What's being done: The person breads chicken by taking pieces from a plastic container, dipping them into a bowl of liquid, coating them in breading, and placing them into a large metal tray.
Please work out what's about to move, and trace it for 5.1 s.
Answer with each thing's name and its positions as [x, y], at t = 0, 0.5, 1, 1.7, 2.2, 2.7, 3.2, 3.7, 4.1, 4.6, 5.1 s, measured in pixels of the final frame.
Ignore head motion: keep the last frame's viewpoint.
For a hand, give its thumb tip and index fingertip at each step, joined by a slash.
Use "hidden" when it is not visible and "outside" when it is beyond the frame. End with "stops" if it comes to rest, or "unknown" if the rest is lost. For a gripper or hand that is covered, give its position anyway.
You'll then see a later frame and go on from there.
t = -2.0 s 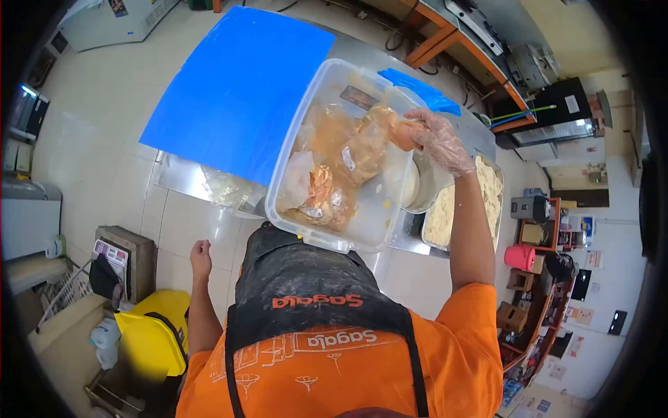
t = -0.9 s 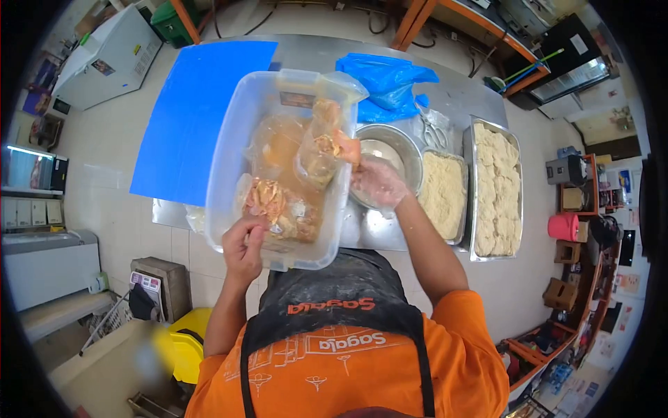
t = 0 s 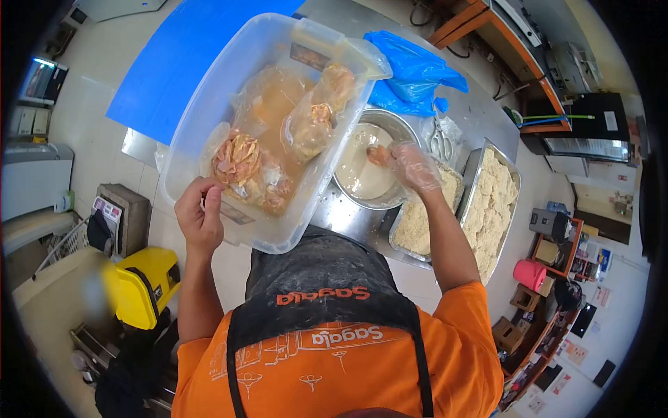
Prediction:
chicken piece: [378, 156] [362, 161] [362, 162] [365, 168] [367, 172] [403, 172] [441, 182] [420, 209] [420, 209] [420, 209] hidden
right hand: [385, 153]/[394, 159] [361, 163]/[366, 166] [362, 169]/[367, 167] [369, 158]/[374, 160] [372, 169]/[378, 168] [424, 170]/[426, 180] [463, 187]/[463, 192] [425, 235]/[450, 222] [422, 227]/[435, 217] [418, 233]/[434, 222] [442, 203]/[443, 195]

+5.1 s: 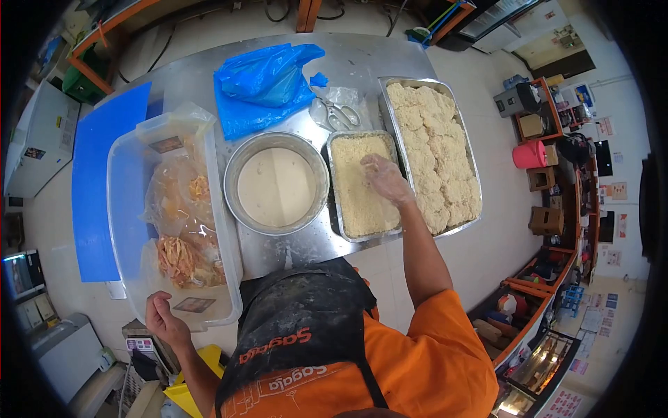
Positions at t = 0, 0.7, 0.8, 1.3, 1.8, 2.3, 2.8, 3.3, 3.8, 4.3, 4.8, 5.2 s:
chicken piece: hidden hidden hidden [362, 207] [378, 179] [474, 160] [469, 162] [465, 167] hidden hidden hidden hidden
right hand: [368, 173]/[367, 164] [349, 156]/[359, 142] [350, 161]/[357, 147] [363, 199]/[359, 186] [386, 181]/[387, 166] [481, 162]/[481, 151] [480, 158]/[478, 154] [472, 159]/[473, 157] [481, 168]/[481, 173] [447, 149]/[446, 142] [196, 184]/[205, 181] [211, 191]/[216, 184]

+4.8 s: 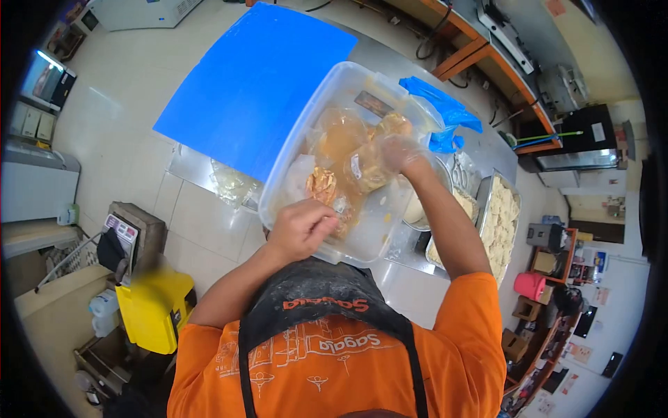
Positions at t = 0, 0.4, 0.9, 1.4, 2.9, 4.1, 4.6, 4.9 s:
chicken piece: hidden hidden [409, 147] [411, 176] hidden [423, 193] [441, 198] [456, 210]
clear plastic bag of chicken with white label: [371, 167] [371, 167] [373, 152] [372, 163] stops
left hand: [332, 220]/[330, 219] [334, 239]/[327, 236] [329, 242]/[324, 238] [329, 234]/[327, 232] [333, 219]/[330, 218] [317, 213]/[318, 209] [314, 209]/[316, 202] [315, 203]/[321, 202]
right hand: [387, 151]/[388, 153] [375, 161]/[378, 159] [410, 149]/[415, 136] [421, 186]/[427, 171] [403, 208]/[403, 207] [431, 192]/[438, 193] [460, 203]/[464, 205] [469, 212]/[473, 213]

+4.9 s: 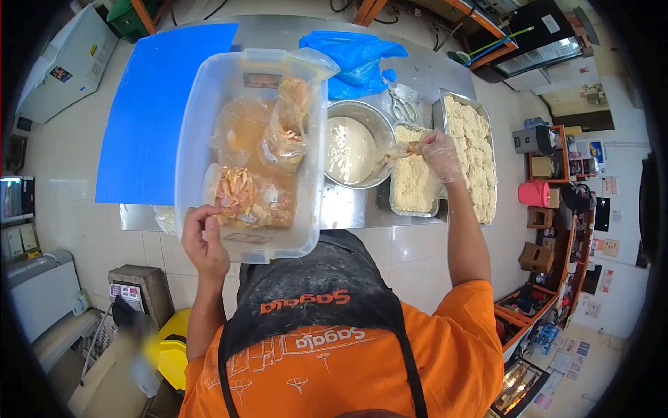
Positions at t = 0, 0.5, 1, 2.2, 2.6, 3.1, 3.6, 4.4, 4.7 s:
chicken piece: [401, 150] [435, 157] [413, 168] hidden hidden hidden [429, 165] [500, 151] [500, 132]
left hand: [209, 217]/[216, 213] [199, 211]/[203, 205] [200, 207]/[206, 205] [203, 206]/[205, 203] [200, 210]/[206, 207] [197, 213]/[205, 210] [197, 208]/[204, 207] [200, 211]/[206, 210] [266, 219]/[263, 214]
right hand: [417, 148]/[421, 147] [447, 177]/[445, 169] [409, 193]/[426, 174] [436, 162]/[435, 151] [407, 156]/[419, 140] [416, 172]/[423, 154] [439, 170]/[439, 167] [510, 156]/[508, 148] [511, 135]/[509, 130]

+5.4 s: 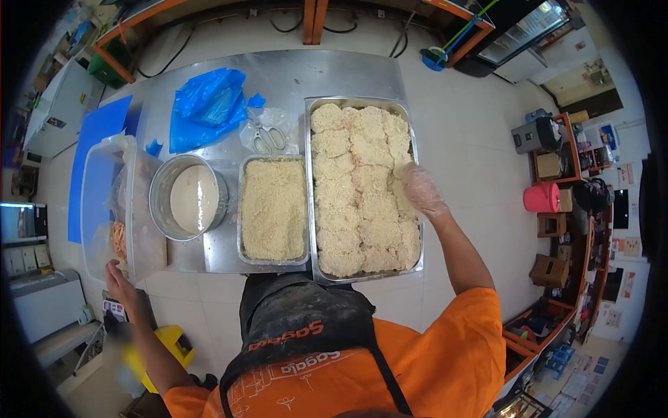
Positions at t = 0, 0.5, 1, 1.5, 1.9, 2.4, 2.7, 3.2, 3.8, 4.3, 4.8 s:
chicken piece: hidden hidden hidden hidden hidden hidden hidden hidden [115, 204] [108, 198] [123, 193]
clear plastic bag of chicken with white label: [134, 201] [134, 201] [134, 201] [150, 197] [134, 211] [119, 212] [114, 208] [124, 210] [135, 208] stops
left hand: [110, 264]/[117, 263] [84, 265]/[87, 258] [76, 263]/[82, 254] [77, 272]/[81, 264] stops
right hand: [408, 180]/[408, 175] [388, 163]/[388, 152] [118, 195]/[121, 193] [145, 190]/[150, 187] [126, 206]/[133, 200] [105, 209]/[114, 203] [96, 202]/[106, 202] [106, 206]/[111, 206] [112, 202]/[117, 200] [105, 196]/[109, 194] [116, 196]/[129, 188]

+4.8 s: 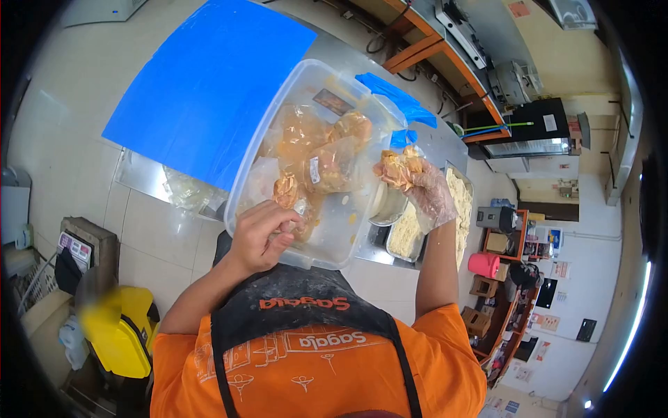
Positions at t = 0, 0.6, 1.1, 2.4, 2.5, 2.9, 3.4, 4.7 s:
chicken piece: [400, 167] [397, 181] [366, 186] [394, 189] [393, 198] [425, 203] [422, 225] hidden
left hand: [299, 234]/[295, 220] [296, 215]/[294, 208] [299, 209]/[291, 200] [301, 220]/[297, 213] [300, 219]/[296, 212] [301, 212]/[301, 207] [280, 208]/[281, 197] [276, 206]/[278, 195]
right hand: [406, 169]/[398, 164] [402, 180]/[401, 181] [366, 185]/[367, 186] [410, 191]/[415, 191] [410, 196]/[413, 197] [442, 205]/[445, 205] [430, 235]/[431, 234] [403, 216]/[406, 195]

